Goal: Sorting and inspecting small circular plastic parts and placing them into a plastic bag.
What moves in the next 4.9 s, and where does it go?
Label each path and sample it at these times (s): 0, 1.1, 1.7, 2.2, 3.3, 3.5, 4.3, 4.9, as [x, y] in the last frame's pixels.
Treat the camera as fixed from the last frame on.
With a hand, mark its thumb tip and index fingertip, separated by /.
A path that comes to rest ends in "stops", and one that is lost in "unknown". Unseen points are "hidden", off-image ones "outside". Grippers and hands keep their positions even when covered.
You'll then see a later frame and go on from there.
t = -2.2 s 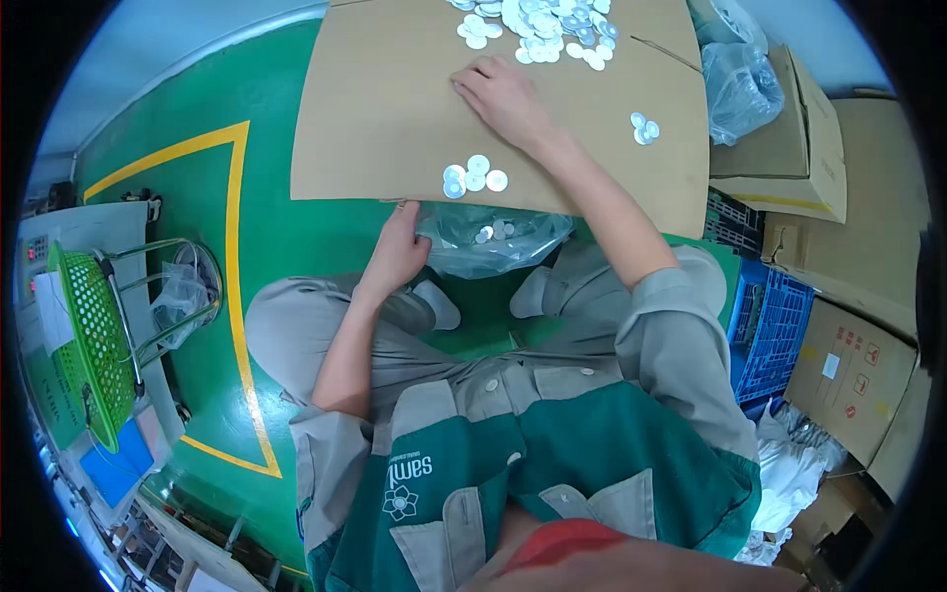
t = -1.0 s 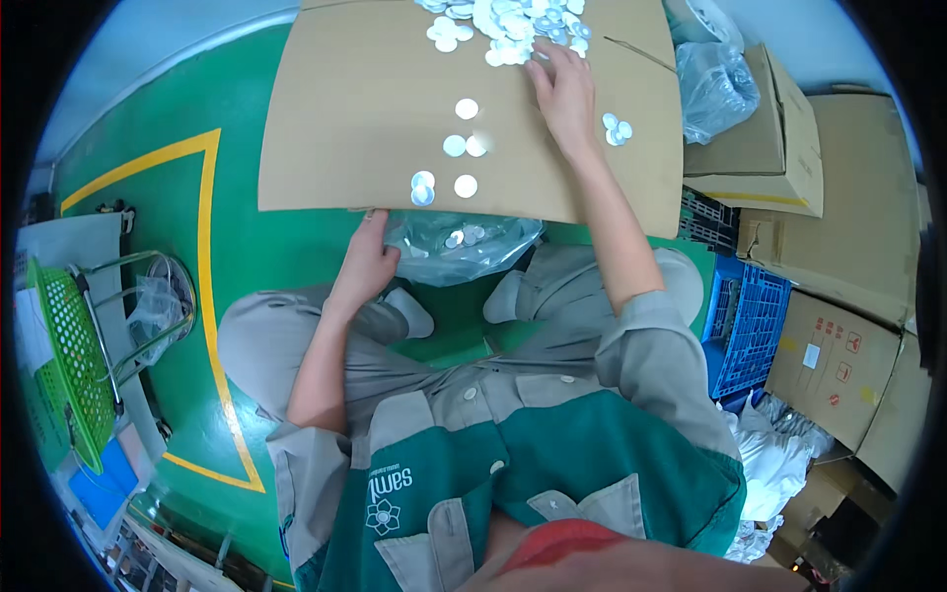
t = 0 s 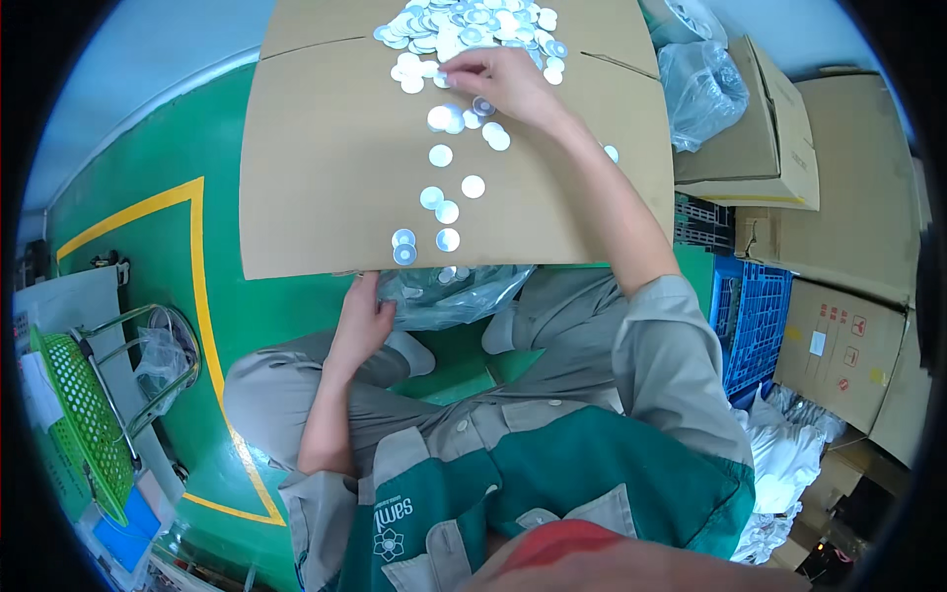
clear plastic bag: [451, 296] [455, 290] [458, 289] [454, 287] [421, 291] [426, 290] [429, 287] [439, 286]
left hand: [388, 301]/[385, 258] [385, 295]/[386, 242] [396, 294]/[392, 247] [384, 295]/[383, 246] [380, 304]/[353, 243] [385, 294]/[362, 236] [381, 298]/[363, 243] [387, 295]/[380, 253]
right hand: [452, 82]/[446, 70] [481, 84]/[479, 73] [519, 134]/[519, 121] [557, 117]/[549, 123] [443, 250]/[432, 228] [397, 220]/[392, 188] [427, 119]/[422, 100] [424, 81]/[421, 66]

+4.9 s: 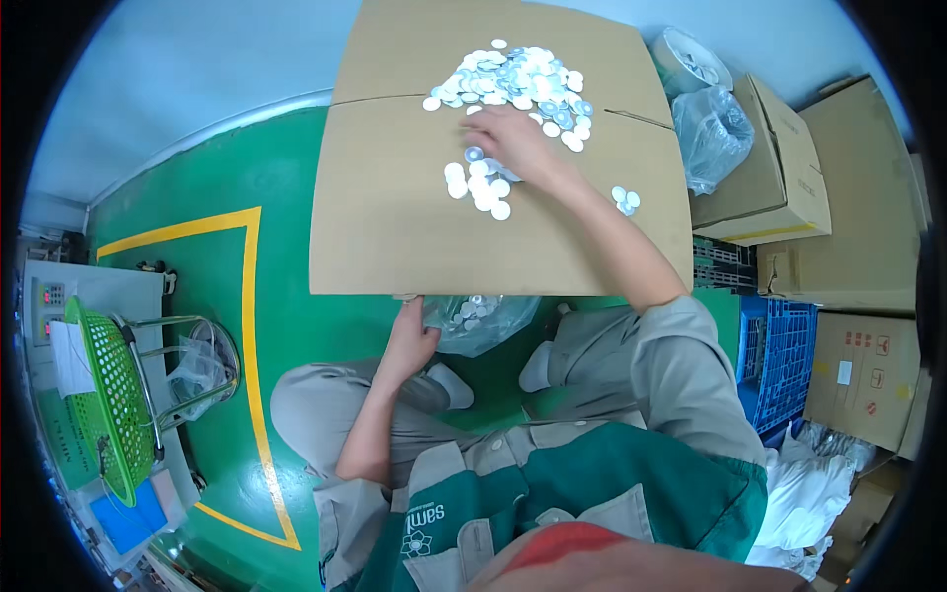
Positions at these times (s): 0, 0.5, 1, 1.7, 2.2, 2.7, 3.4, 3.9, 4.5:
left hand: [432, 328]/[428, 291] [427, 327]/[421, 285] [432, 329]/[427, 287] [437, 330]/[425, 289] [435, 329]/[425, 288] [433, 327]/[425, 285] [427, 321]/[414, 274] [431, 327]/[415, 271] [427, 329]/[411, 278]
right hand: [469, 139]/[466, 125] [500, 185]/[495, 172] [523, 208]/[520, 185] [508, 211]/[509, 193] [523, 190]/[511, 172] [512, 194]/[506, 180] [442, 207]/[442, 186] [475, 248]/[475, 220] [486, 334]/[477, 327]

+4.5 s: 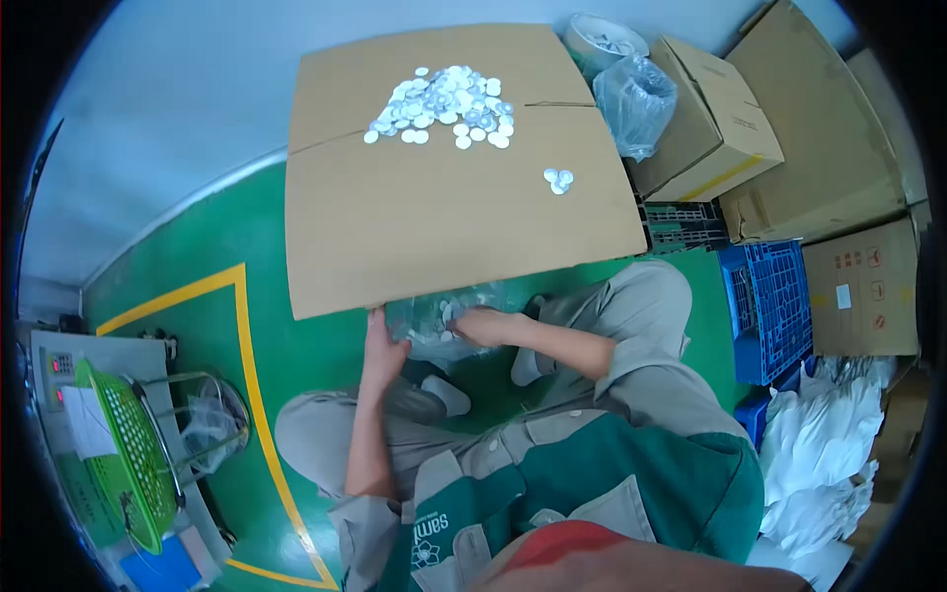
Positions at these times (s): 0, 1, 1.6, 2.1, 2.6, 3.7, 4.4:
right hand: [465, 336]/[456, 333] [428, 186]/[418, 164] [413, 179]/[404, 168] [473, 151]/[475, 135] [438, 165]/[438, 152] [454, 159]/[447, 154] [437, 316]/[417, 307]

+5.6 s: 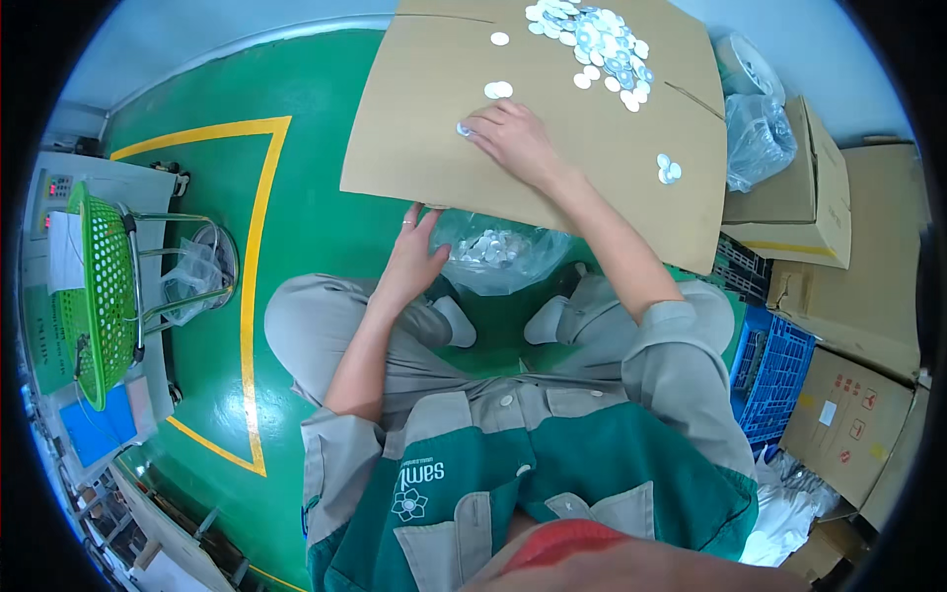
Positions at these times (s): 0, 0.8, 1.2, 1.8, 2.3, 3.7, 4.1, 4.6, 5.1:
clear plastic bag: [496, 255] [518, 261] stops
blue and silver pen: hidden hidden hidden hidden [576, 138] [489, 208] [638, 180] [599, 555] hidden
small white plastic disc: hidden hidden hidden [644, 152] [375, 210] [497, 285] [558, 197] [610, 177] [647, 164]
left hand: [441, 251]/[436, 205] [499, 138]/[510, 122] [455, 250]/[477, 233] [626, 147]/[632, 144] [348, 246]/[323, 215] [486, 281]/[485, 245] [542, 198]/[546, 182] [652, 307]/[666, 297] [611, 355]/[622, 348]
right hand: [472, 136]/[468, 122] [555, 142]/[545, 131] [500, 249]/[491, 230] [449, 529]/[422, 518] [597, 132]/[580, 101] [496, 193]/[477, 208] [656, 181]/[650, 173] [649, 542]/[653, 528] [359, 516]/[330, 521]

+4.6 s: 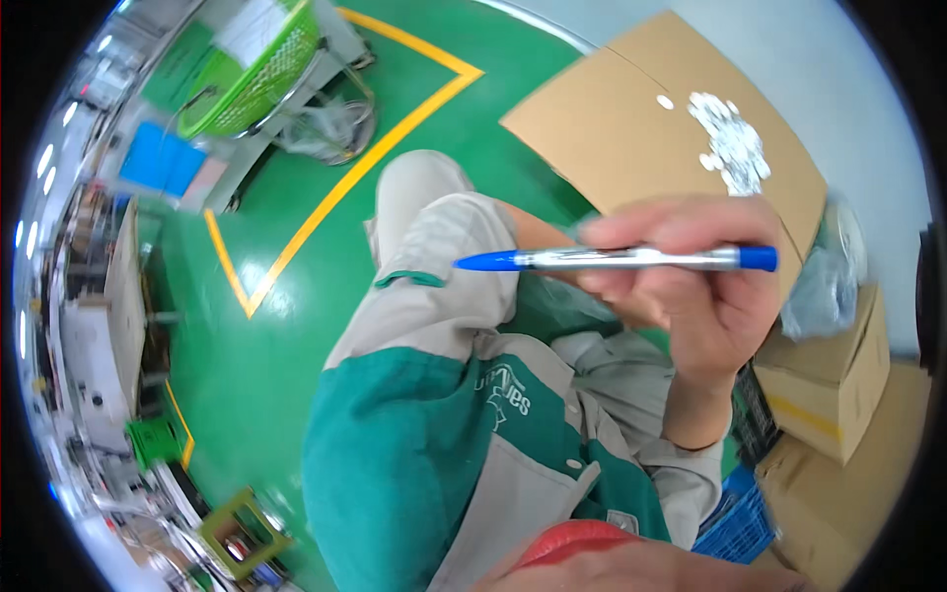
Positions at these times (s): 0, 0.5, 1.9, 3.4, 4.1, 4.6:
small white plastic disc: [701, 230] [732, 246] stops
left hand: [690, 299]/[703, 297] [627, 368]/[638, 368] [684, 175]/[700, 165] [641, 180]/[647, 174] [668, 171]/[679, 159] [647, 194]/[649, 181]
right hand: [658, 271]/[670, 208] [363, 291]/[339, 273] [700, 186]/[709, 166] [671, 209]/[676, 193] [681, 175]/[683, 167] [696, 213]/[698, 205]

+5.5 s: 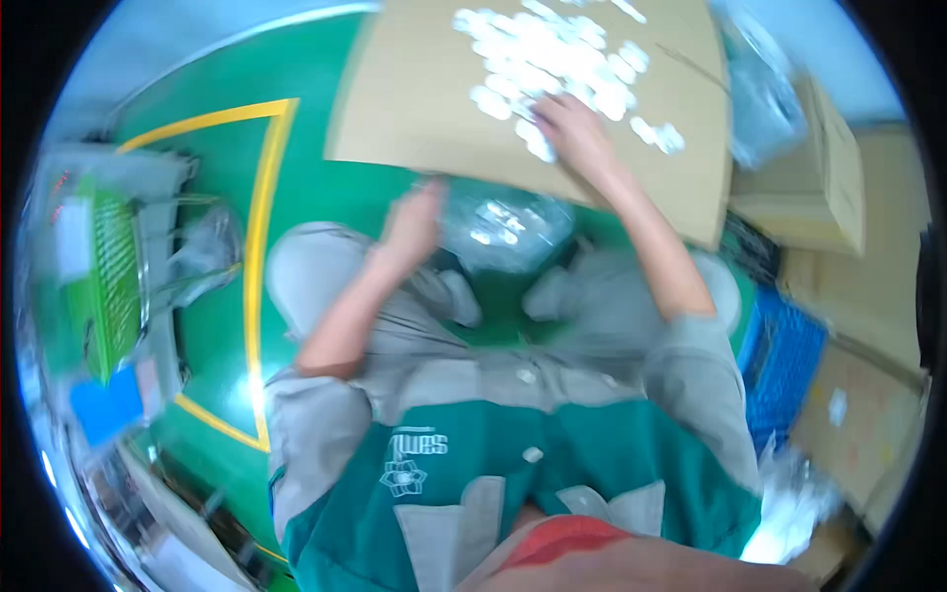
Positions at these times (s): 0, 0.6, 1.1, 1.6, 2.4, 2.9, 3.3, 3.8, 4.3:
clear plastic bag: [503, 226] [497, 226] [496, 234] [487, 273] [482, 259] [453, 243] [392, 220] [418, 230] [474, 234]
left hand: [429, 220]/[442, 186] [459, 221]/[456, 171] [447, 255]/[462, 200] [408, 289]/[438, 277] [424, 272]/[454, 250] [426, 216]/[424, 194] [400, 292]/[396, 273] [199, 320]/[187, 318] [435, 197]/[417, 173]
right hand: [541, 124]/[536, 111] [522, 187]/[518, 167] [494, 242]/[484, 229] [550, 231]/[550, 232] [470, 186]/[475, 188] [577, 227]/[575, 230] [418, 268]/[404, 270] [452, 232]/[441, 212] [447, 233]/[434, 221]

